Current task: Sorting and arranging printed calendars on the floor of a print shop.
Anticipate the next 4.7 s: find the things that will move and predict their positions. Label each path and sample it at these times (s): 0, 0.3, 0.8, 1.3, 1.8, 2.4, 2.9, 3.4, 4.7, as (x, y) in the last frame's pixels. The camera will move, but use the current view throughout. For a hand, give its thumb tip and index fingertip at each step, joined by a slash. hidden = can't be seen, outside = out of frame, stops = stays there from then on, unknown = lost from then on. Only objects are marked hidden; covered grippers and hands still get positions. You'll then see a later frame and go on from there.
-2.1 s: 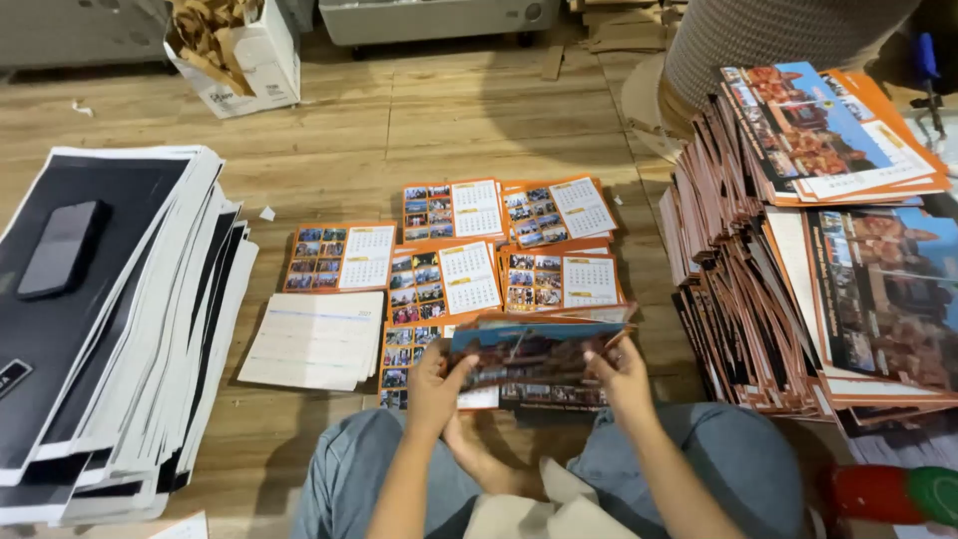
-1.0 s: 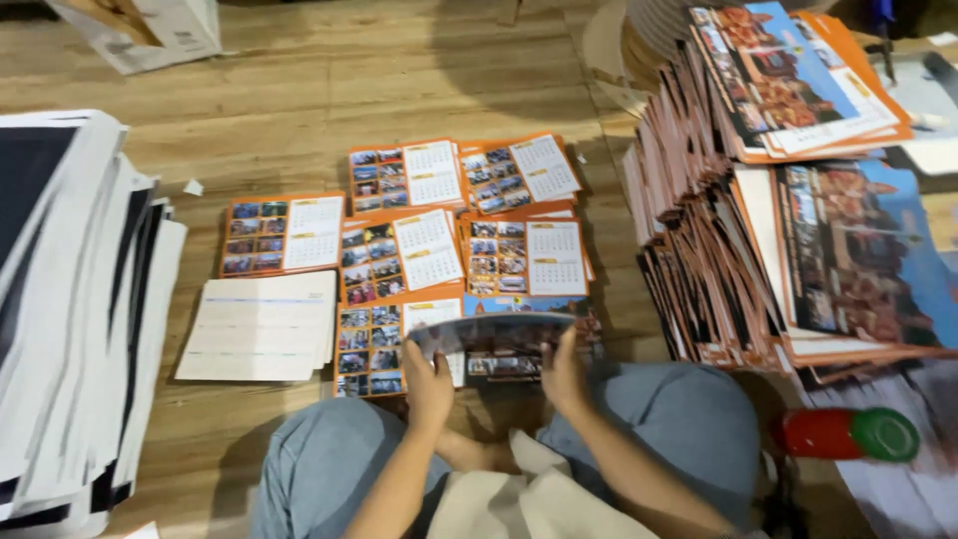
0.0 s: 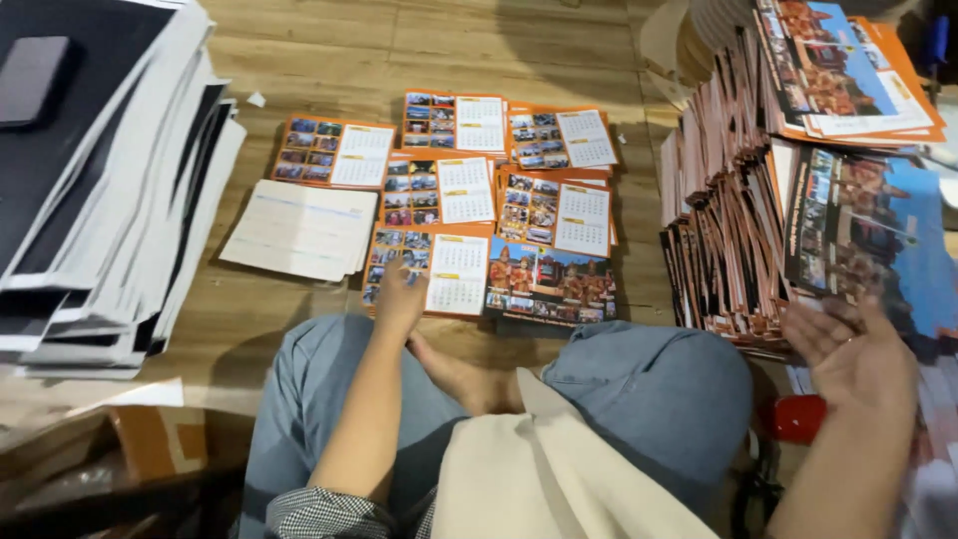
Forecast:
collated calendar set with blue cover: (876, 247) (836, 231) (836, 231) (836, 231) (836, 231) (836, 231) (836, 231) (836, 231) hidden
collated calendar set with blue cover: (549, 283) (549, 283) (549, 283) (554, 275) (549, 266) (618, 155) (609, 130) (587, 184) (579, 173)
left hand: (422, 274)/(402, 257) (444, 277)/(421, 263) (484, 317)/(479, 315) (505, 318)/(509, 284) (510, 294)/(508, 295) (490, 271)/(458, 243) (519, 236)/(529, 213) (526, 235)/(531, 231) (550, 166)/(554, 166)
right hand: (872, 300)/(831, 309) (660, 325)/(642, 327) (559, 307)/(555, 305) (540, 327)/(547, 276) (528, 318)/(530, 278) (625, 170)/(628, 149) (615, 177)/(617, 147) (555, 217)/(555, 200) (570, 203)/(566, 173)

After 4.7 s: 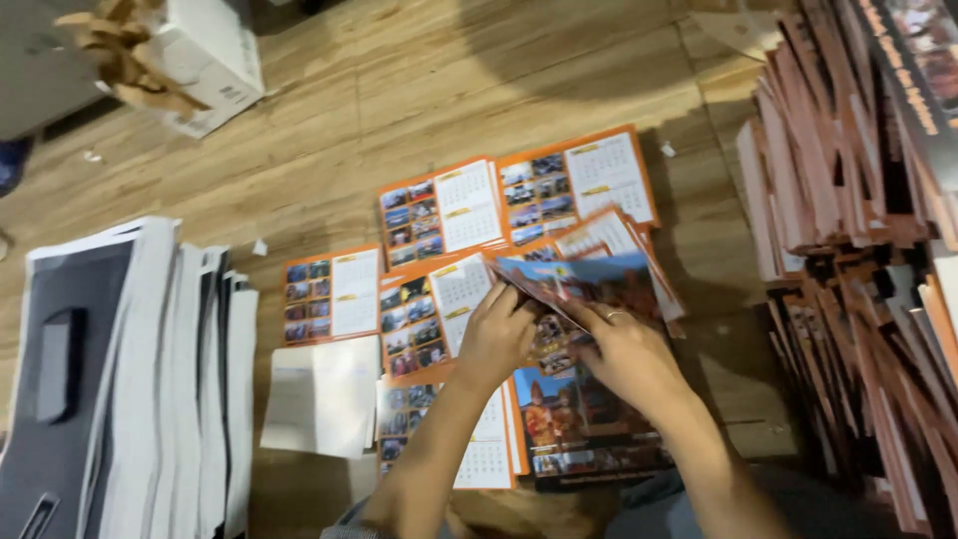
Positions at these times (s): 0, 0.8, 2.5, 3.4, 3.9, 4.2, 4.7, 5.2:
collated calendar set with blue cover: (581, 307) (475, 417) (549, 329) (553, 323) (556, 319) (554, 320) (560, 319) (556, 307)
orange-bordered calendar page: (442, 214) (442, 214) (442, 214) (437, 216) (436, 215) (438, 212) (438, 211) (349, 220)
left hand: (537, 311)/(543, 306) (431, 478)/(436, 480) (497, 379)/(497, 380) (498, 237)/(474, 225) (473, 240)/(486, 209) (491, 233)/(487, 217) (475, 232)/(478, 206) (321, 250)/(311, 267)
right hand: (581, 348)/(566, 303) (481, 459)/(455, 435) (521, 401)/(529, 355) (550, 376)/(522, 352) (549, 377)/(522, 354) (546, 381)/(522, 353) (549, 380)/(523, 353) (541, 346)/(544, 339)

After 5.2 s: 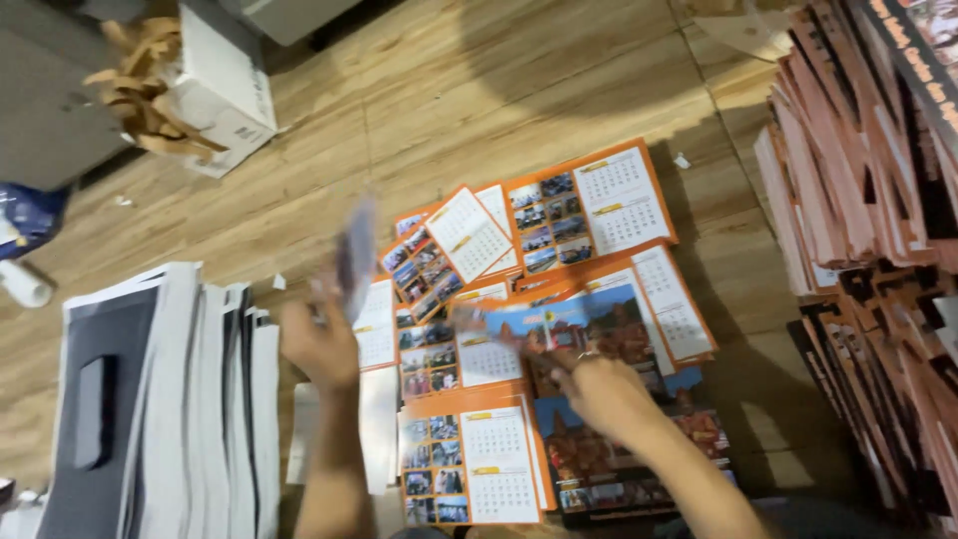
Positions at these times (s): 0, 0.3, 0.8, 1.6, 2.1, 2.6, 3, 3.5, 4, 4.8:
collated calendar set with blue cover: (569, 337) (566, 291) (523, 363) (533, 293) (643, 233) (617, 245) (621, 246) (516, 390) (519, 432) (507, 411)
orange-bordered calendar page: (356, 258) (475, 369) (441, 350) (482, 369) (446, 250) (486, 267) stops
orange-bordered calendar page: (373, 325) (373, 325) (373, 325) (373, 325) (373, 325) (347, 329) (348, 328) (460, 473) (434, 452) (488, 472)
left hand: (330, 290)/(321, 307) (470, 400)/(487, 406) (495, 436)/(497, 437) (496, 430)/(475, 381) (415, 294)/(416, 277) (392, 350)/(380, 350) (373, 349)/(377, 355) (559, 509)/(553, 476) (453, 504)/(455, 500) (500, 503)/(447, 464)
right hand: (557, 376)/(560, 368) (605, 364)/(582, 312) (538, 418)/(498, 396) (566, 350)/(578, 347) (638, 303)/(658, 283) (614, 308)/(638, 279) (620, 306)/(638, 284) (544, 434)/(492, 413) (528, 482)/(488, 464) (526, 446)/(524, 442)

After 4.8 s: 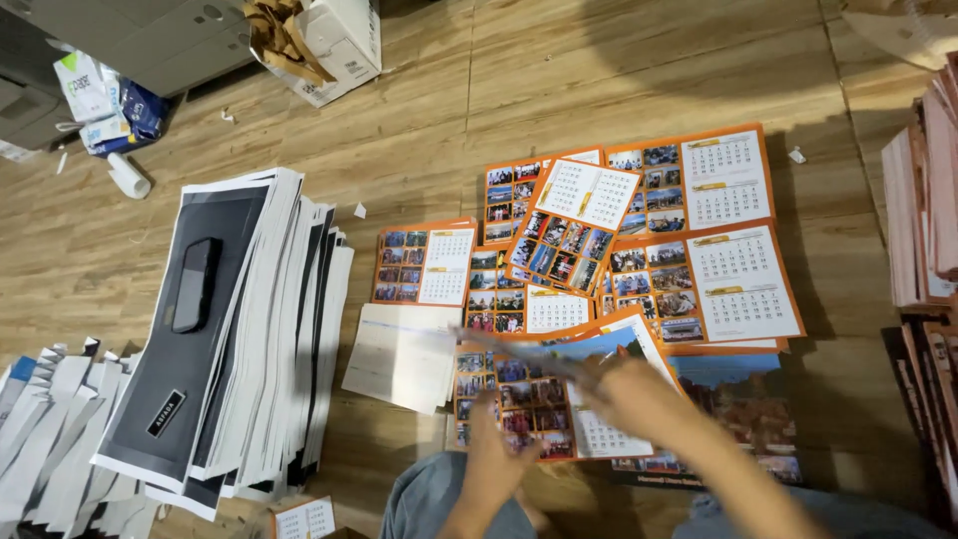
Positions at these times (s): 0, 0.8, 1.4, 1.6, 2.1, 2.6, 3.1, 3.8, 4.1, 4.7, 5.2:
collated calendar set with blue cover: (576, 359) (851, 204) (805, 210) (816, 207) (804, 207) (800, 209) (725, 227) (746, 269) (700, 257) (683, 259) (643, 280)
orange-bordered calendar page: (572, 223) (572, 223) (561, 221) (559, 206) (543, 195) stops
orange-bordered calendar page: (546, 412) (542, 172) (559, 217) (554, 203) (434, 258) (423, 269) stops
left hand: (552, 444)/(506, 398) (517, 236)/(526, 204) (594, 262)/(581, 229) (552, 236)/(569, 215) (517, 257)/(509, 217) (467, 304)/(440, 289) (691, 294)/(661, 250) (685, 322)/(693, 291) (662, 343)/(646, 318) (570, 340)/(544, 296) (629, 358)/(624, 311)
right hand: (591, 393)/(587, 391) (822, 264)/(842, 259) (791, 262)/(811, 246) (804, 252)/(846, 223) (790, 258)/(823, 239) (791, 262)/(822, 246) (740, 293)/(747, 274) (710, 320)/(724, 302) (690, 340)/(728, 341) (734, 307)/(735, 300) (644, 347)/(647, 307)

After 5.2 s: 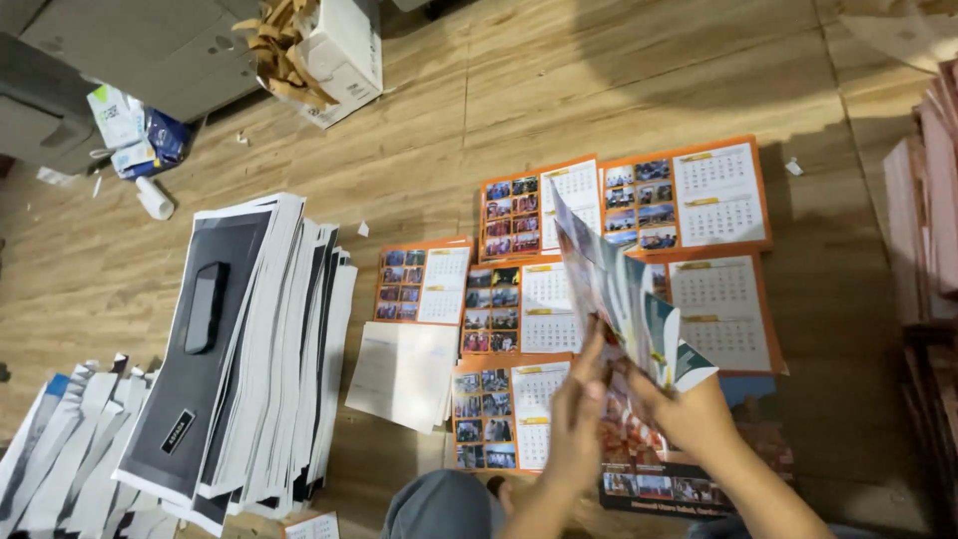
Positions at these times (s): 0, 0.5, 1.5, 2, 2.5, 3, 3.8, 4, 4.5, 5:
collated calendar set with blue cover: (621, 299) (642, 302) (729, 244) (633, 320) (613, 374) (577, 452) (595, 442) (584, 429) (573, 452) (587, 437)
white year planner sheet: (401, 373) (396, 376) (517, 405) (527, 400) (550, 407) hidden hidden hidden hidden hidden
left hand: (595, 383)/(600, 331) (405, 430)/(414, 410) (515, 443)/(504, 414) (496, 430)/(453, 420) (502, 434)/(505, 413) (515, 442)/(487, 409) (518, 461)/(510, 451) (515, 449)/(489, 469) (533, 461)/(491, 402) (543, 449)/(515, 404)
right hand: (626, 366)/(631, 325) (654, 339)/(668, 306) (706, 327)/(738, 328) (651, 392)/(659, 373) (660, 477)/(633, 436) (582, 494)/(570, 454) (656, 454)/(672, 419) (664, 455)/(681, 433) (618, 477)/(682, 408) (648, 463)/(669, 412)

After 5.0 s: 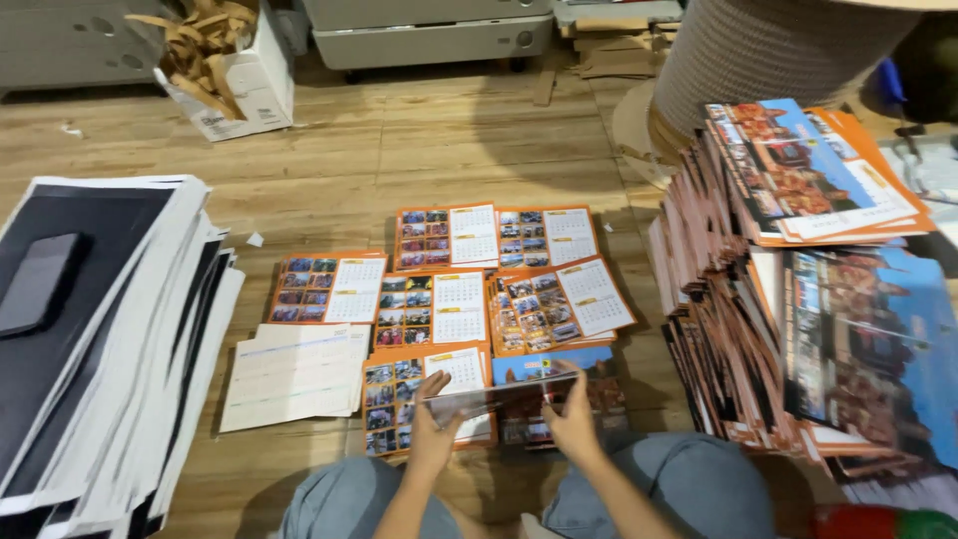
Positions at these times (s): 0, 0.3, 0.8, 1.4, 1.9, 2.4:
collated calendar set with blue cover: (501, 394) (537, 397) (912, 348) (865, 337) (881, 342) (881, 342)
left hand: (465, 410)/(439, 376) (445, 405)/(424, 373) (428, 397)/(413, 374) (435, 405)/(422, 387) (433, 398)/(419, 384) (428, 396)/(416, 387)
right hand: (546, 408)/(561, 364) (625, 390)/(620, 379) outside (770, 387)/(860, 357) (659, 347)/(698, 307) (614, 331)/(649, 308)

